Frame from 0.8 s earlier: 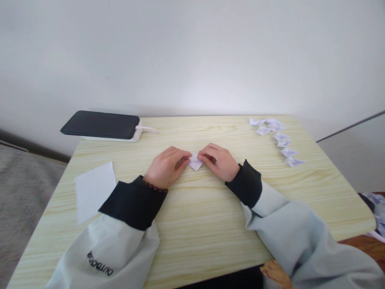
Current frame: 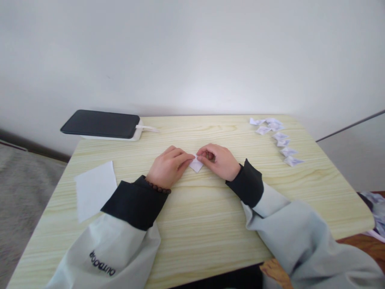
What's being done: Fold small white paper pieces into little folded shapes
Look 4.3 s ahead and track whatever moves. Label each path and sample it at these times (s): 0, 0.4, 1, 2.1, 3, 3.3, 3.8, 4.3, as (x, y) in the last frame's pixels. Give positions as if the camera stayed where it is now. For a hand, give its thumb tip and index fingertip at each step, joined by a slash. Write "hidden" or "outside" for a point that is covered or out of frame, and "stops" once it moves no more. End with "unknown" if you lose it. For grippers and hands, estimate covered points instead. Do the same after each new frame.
small folded white paper: (196, 165) (195, 164) (193, 161) (194, 162) (193, 162) (191, 156) (196, 152) (196, 153)
right hand: (199, 159)/(198, 157) (198, 159)/(202, 158) (197, 161)/(200, 161) (200, 163)/(204, 170) (199, 162)/(201, 165) (201, 155)/(199, 160) (199, 158)/(206, 166) (197, 161)/(203, 170)

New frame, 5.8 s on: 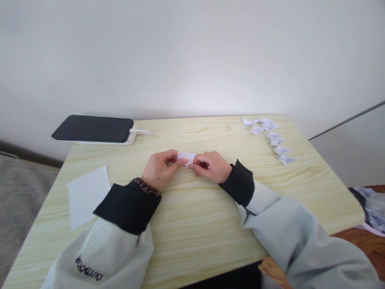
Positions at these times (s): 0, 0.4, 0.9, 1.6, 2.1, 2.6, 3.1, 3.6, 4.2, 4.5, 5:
right hand: (190, 167)/(196, 173) (194, 160)/(197, 163) (195, 158)/(198, 166) (195, 164)/(194, 164) (192, 160)/(195, 162) (192, 159)/(196, 160) (193, 157)/(196, 159) (193, 157)/(197, 159) (194, 158)/(196, 156) (193, 158)/(196, 156) (190, 160)/(196, 154)

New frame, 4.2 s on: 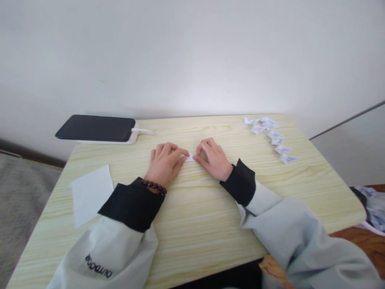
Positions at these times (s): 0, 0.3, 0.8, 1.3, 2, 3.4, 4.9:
right hand: (195, 157)/(197, 155) (194, 157)/(197, 155) (191, 160)/(197, 153) (195, 159)/(197, 154) (192, 160)/(190, 159) (193, 157)/(190, 159) (192, 160)/(193, 162)

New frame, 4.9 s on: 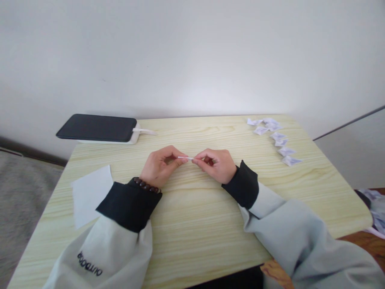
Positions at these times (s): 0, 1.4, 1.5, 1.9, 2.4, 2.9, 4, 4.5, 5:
left hand: (189, 160)/(186, 161) (188, 154)/(187, 147) (189, 154)/(187, 147) (193, 159)/(191, 151) (191, 159)/(192, 152) (189, 158)/(189, 148) (188, 159)/(188, 150) (190, 159)/(190, 152) (190, 159)/(188, 149)
right hand: (194, 161)/(195, 163) (193, 160)/(195, 161) (191, 165)/(193, 161) (194, 161)/(195, 161) (194, 162)/(195, 160) (194, 160)/(195, 160) (193, 160)/(194, 161) (193, 156)/(195, 153) (195, 156)/(189, 155)

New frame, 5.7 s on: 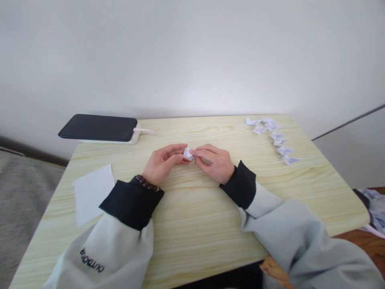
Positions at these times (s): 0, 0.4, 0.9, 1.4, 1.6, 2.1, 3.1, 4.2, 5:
left hand: (189, 155)/(188, 147) (191, 157)/(187, 148) (192, 156)/(188, 154) (195, 159)/(189, 151) (195, 161)/(191, 157) (197, 164)/(194, 163) (197, 160)/(194, 161) (193, 159)/(187, 153) (193, 156)/(189, 155)
right hand: (196, 156)/(188, 155) (197, 158)/(188, 156) (194, 157)/(195, 159) (194, 156)/(194, 161) (195, 157)/(196, 163) (194, 157)/(195, 161) (195, 155)/(195, 157) (194, 155)/(194, 154) (192, 159)/(192, 159)

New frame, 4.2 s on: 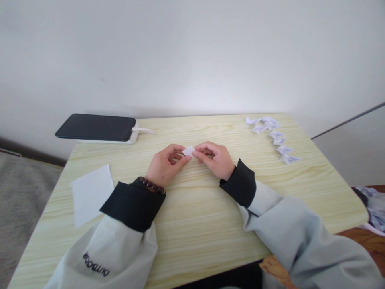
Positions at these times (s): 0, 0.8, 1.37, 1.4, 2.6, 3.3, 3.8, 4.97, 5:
small folded white paper: (189, 152) (190, 156) (189, 157) (189, 157) (191, 162) (189, 153) (189, 152) (191, 160) (191, 160)
left hand: (193, 158)/(186, 153) (192, 156)/(188, 155) (191, 154)/(187, 154) (191, 155)/(187, 154) (191, 157)/(190, 160) (194, 159)/(188, 155) stops

